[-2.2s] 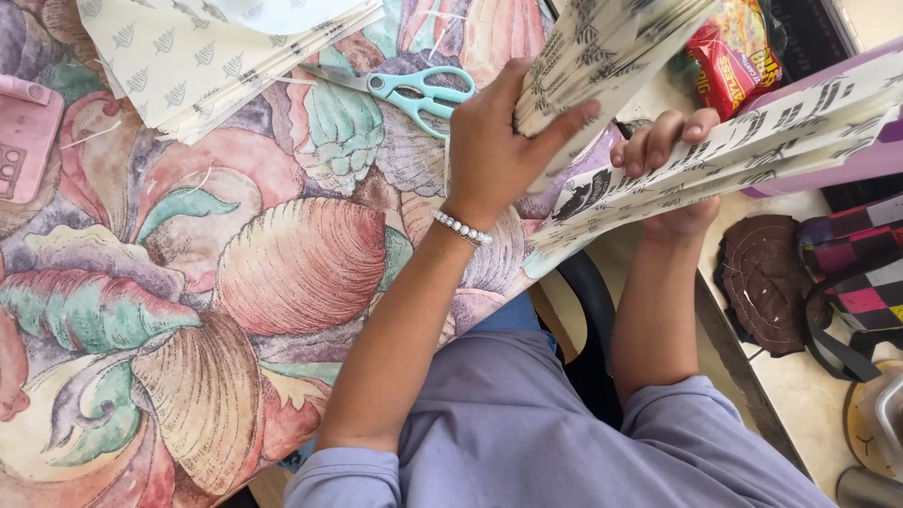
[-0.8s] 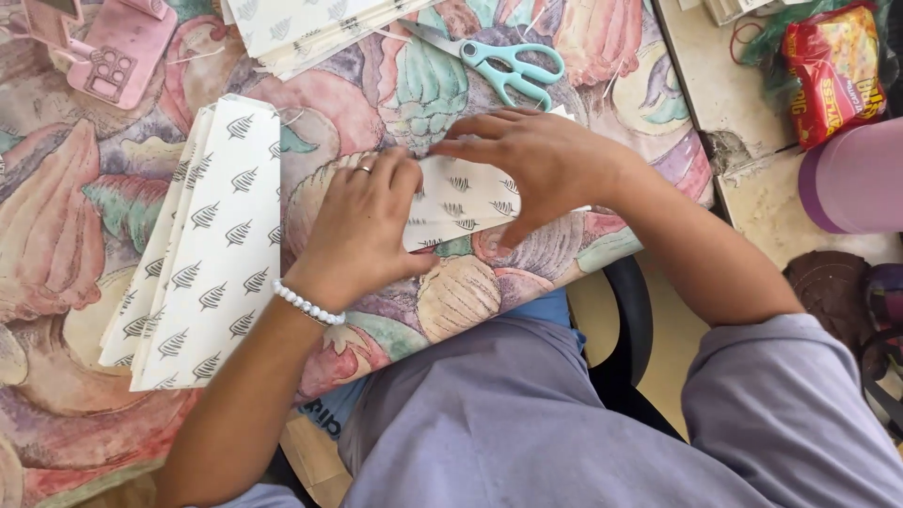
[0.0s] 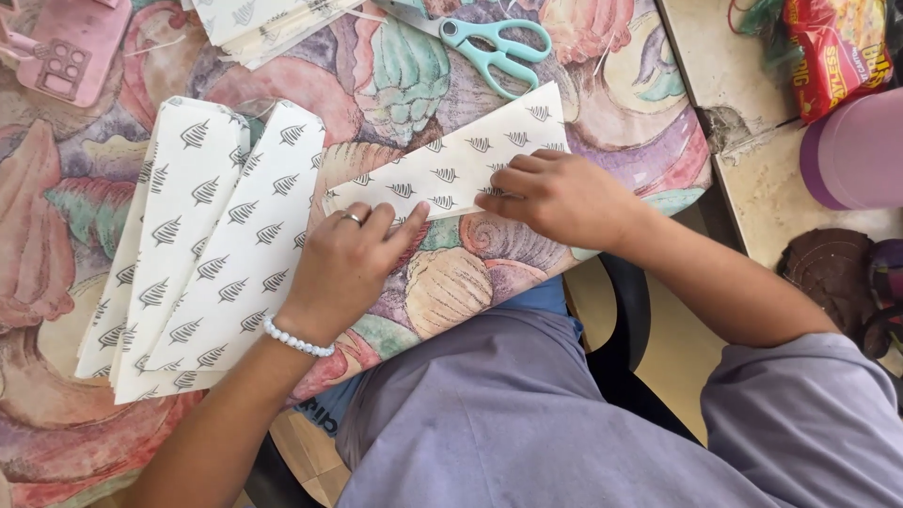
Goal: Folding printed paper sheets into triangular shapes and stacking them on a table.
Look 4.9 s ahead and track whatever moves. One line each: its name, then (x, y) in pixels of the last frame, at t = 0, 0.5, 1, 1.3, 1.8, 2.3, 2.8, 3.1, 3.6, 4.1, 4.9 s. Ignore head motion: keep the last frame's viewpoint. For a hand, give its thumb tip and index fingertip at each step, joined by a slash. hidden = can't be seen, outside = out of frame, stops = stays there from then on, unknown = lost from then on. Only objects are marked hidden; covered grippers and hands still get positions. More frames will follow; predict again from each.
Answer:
stack of folded leaf-print paper sheets: (451, 164) (449, 159) (437, 172) (431, 166) (427, 172) (351, 222) (341, 257) stops
fanned pile of folded leaf-print paper sheets: (209, 251) (209, 251) (209, 251) (209, 251) (209, 251) (185, 255) (209, 260) (219, 268) (200, 260) (195, 248) (195, 248)
small bundle of folded leaf-print paper sheets: hidden hidden hidden hidden hidden hidden hidden hidden (270, 269) (209, 286) (351, 322)
left hand: (394, 233)/(418, 214) (387, 240)/(407, 222) (389, 234)/(377, 217) (394, 232)/(398, 219) (398, 249)/(419, 216) (264, 257)/(205, 206) (261, 254)/(143, 210) (247, 243)/(140, 223) (261, 270)/(213, 256) (224, 372)/(133, 341) (351, 341)/(260, 296)
right hand: (493, 213)/(490, 206) (520, 207)/(524, 203) (501, 215)/(492, 174) (502, 215)/(470, 170) (547, 213)/(531, 208) (454, 209)/(452, 195) (381, 237)/(383, 229) (317, 305)/(322, 260) (315, 311)/(308, 257) (252, 344)/(233, 333) (376, 295)/(355, 275)

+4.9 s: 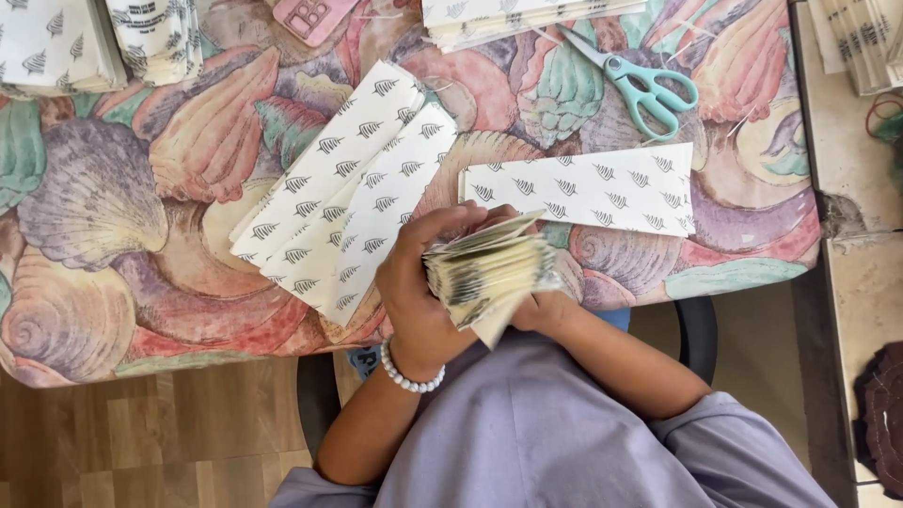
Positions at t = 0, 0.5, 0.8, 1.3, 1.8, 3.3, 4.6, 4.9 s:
stack of folded leaf-print paper sheets: (581, 190) (581, 190) (611, 191) (590, 177) (578, 177) (608, 169) (604, 181) (610, 185)
small bundle of folded leaf-print paper sheets: (490, 271) (615, 185) hidden hidden hidden hidden hidden hidden
left hand: (515, 273)/(462, 213) (495, 183)/(401, 109) (529, 243)/(537, 130) (509, 230)/(518, 165) (486, 232)/(507, 133) (551, 210)/(544, 205) (548, 232)/(556, 184) (545, 233)/(556, 187)
right hand: (496, 264)/(486, 241) (652, 175)/(648, 178) (615, 163)/(590, 134) (588, 240)/(560, 140) (590, 237)/(559, 141) (613, 218)/(613, 213) (620, 238)/(605, 159) (589, 189)/(579, 140)

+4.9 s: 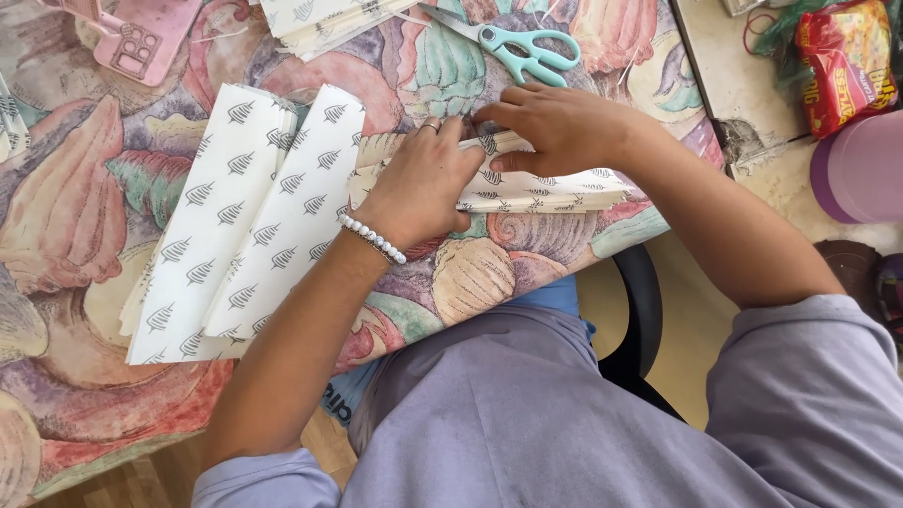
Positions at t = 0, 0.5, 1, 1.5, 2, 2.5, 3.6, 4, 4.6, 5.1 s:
stack of folded leaf-print paper sheets: (494, 172) (489, 167) (539, 106) (559, 138) (554, 149) (553, 135) (579, 136) (569, 86) (569, 86) (586, 120)
left hand: (464, 223)/(462, 173) (518, 233)/(466, 114) (545, 183)/(468, 135) (537, 190)/(485, 149) (531, 215)/(482, 116) (552, 181)/(498, 131) (572, 176)/(508, 146) (541, 161)/(494, 145) (485, 166)/(480, 142) (512, 184)/(496, 148)
right hand: (492, 170)/(473, 120) (501, 147)/(498, 129) (550, 178)/(546, 104) (568, 216)/(578, 77) (619, 180)/(574, 104) (620, 180)/(550, 121) (582, 180)/(569, 98) (558, 131)/(573, 86) (548, 151)/(548, 107) (535, 174)/(527, 132)

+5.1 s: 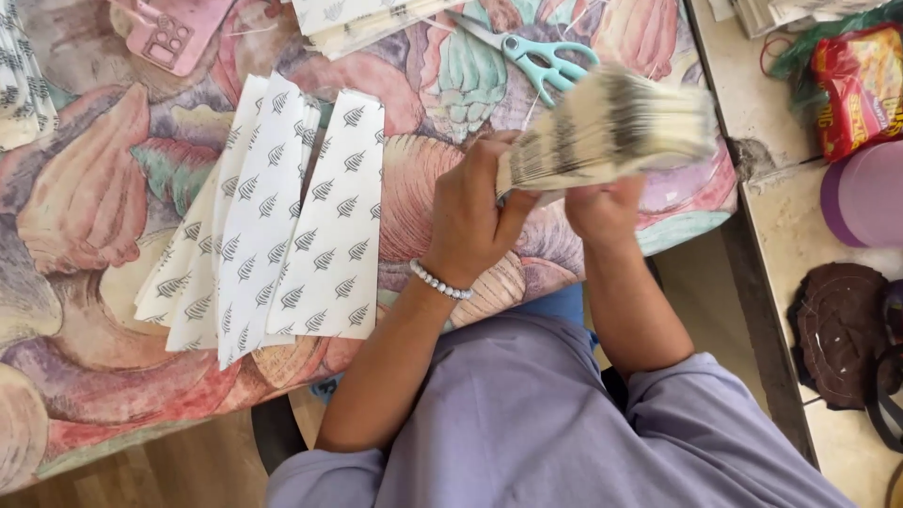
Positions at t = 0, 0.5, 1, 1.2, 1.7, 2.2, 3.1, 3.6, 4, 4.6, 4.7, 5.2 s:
stack of folded leaf-print paper sheets: (607, 134) (500, 140) (519, 181) (514, 177) (512, 177) (515, 173) (528, 172) (532, 171) (531, 172) (529, 165) (524, 166) (510, 180)
left hand: (533, 193)/(517, 157) (498, 172)/(481, 168) (481, 236)/(471, 145) (469, 225)/(461, 166) (465, 232)/(479, 145) (479, 223)/(499, 176) (477, 241)/(508, 205) (473, 240)/(518, 201) (475, 240)/(523, 203) (482, 243)/(522, 205) (484, 242)/(520, 204) (382, 195)/(383, 169)
right hand: (555, 184)/(547, 144) (527, 149)/(539, 132) (524, 168)/(521, 151) (542, 228)/(514, 114) (541, 221)/(507, 134) (543, 220)/(509, 132) (587, 212)/(569, 206) (611, 208)/(605, 204) (622, 212)/(606, 214) (545, 212)/(543, 219) (542, 211)/(540, 218) (507, 189)/(485, 141)

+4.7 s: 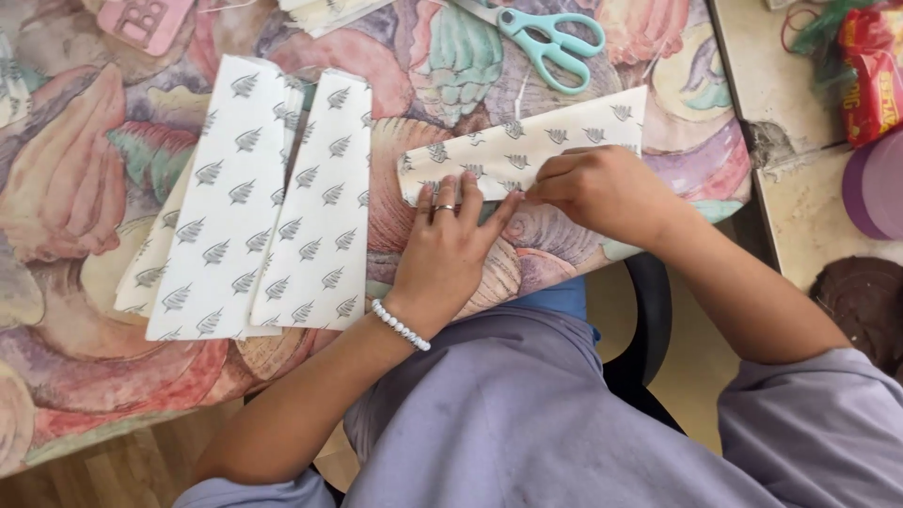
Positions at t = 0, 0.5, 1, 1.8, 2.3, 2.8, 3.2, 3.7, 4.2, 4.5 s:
stack of folded leaf-print paper sheets: (522, 148) (507, 164) (518, 166) (407, 169) (338, 158) (345, 180) (389, 103) (412, 132) (422, 142) (376, 103)
fanned pile of folded leaf-print paper sheets: (257, 202) (257, 202) (257, 209) (252, 204) (219, 205) (250, 205) (298, 77) hidden hidden hidden
left hand: (479, 229)/(517, 190) (370, 179)/(369, 151) (335, 201)/(280, 138) (339, 194)/(310, 145) (243, 158)/(167, 108) (269, 187)/(183, 148) (302, 153)/(252, 115) (445, 252)/(337, 99) (464, 216)/(315, 78) (411, 193)/(289, 86)
right hand: (542, 197)/(539, 204) (504, 173)/(480, 121) (508, 173)/(503, 148) (409, 165)/(404, 134) (327, 146)/(337, 102) (342, 163)/(351, 143) (380, 149)/(390, 94) (417, 184)/(420, 96) (428, 186)/(394, 25) (539, 238)/outside

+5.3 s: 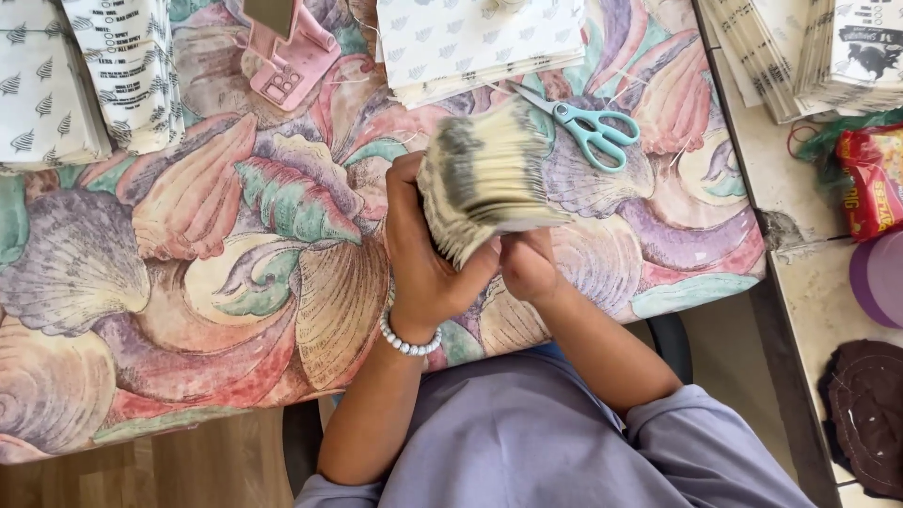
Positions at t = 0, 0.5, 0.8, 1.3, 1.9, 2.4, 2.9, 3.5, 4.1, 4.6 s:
stack of folded leaf-print paper sheets: (487, 183) (496, 217) (481, 162) (479, 151) (454, 215) (480, 217) (477, 216) (474, 213) (476, 211) (481, 207)
left hand: (483, 233)/(444, 165) (487, 249)/(432, 163) (458, 233)/(420, 163) (468, 219)/(426, 175) (496, 301)/(453, 278) (437, 269)/(431, 190) (423, 258)/(429, 200) (410, 254)/(442, 177) (461, 272)/(470, 229) (448, 265)/(467, 235)
right hand: (516, 211)/(480, 159) (490, 223)/(473, 189) (486, 243)/(478, 192) (487, 200)/(471, 158) (486, 191)/(449, 189) (490, 198)/(471, 185) (535, 253)/(467, 171) (541, 253)/(463, 167) (540, 256)/(465, 172) (517, 254)/(519, 246)

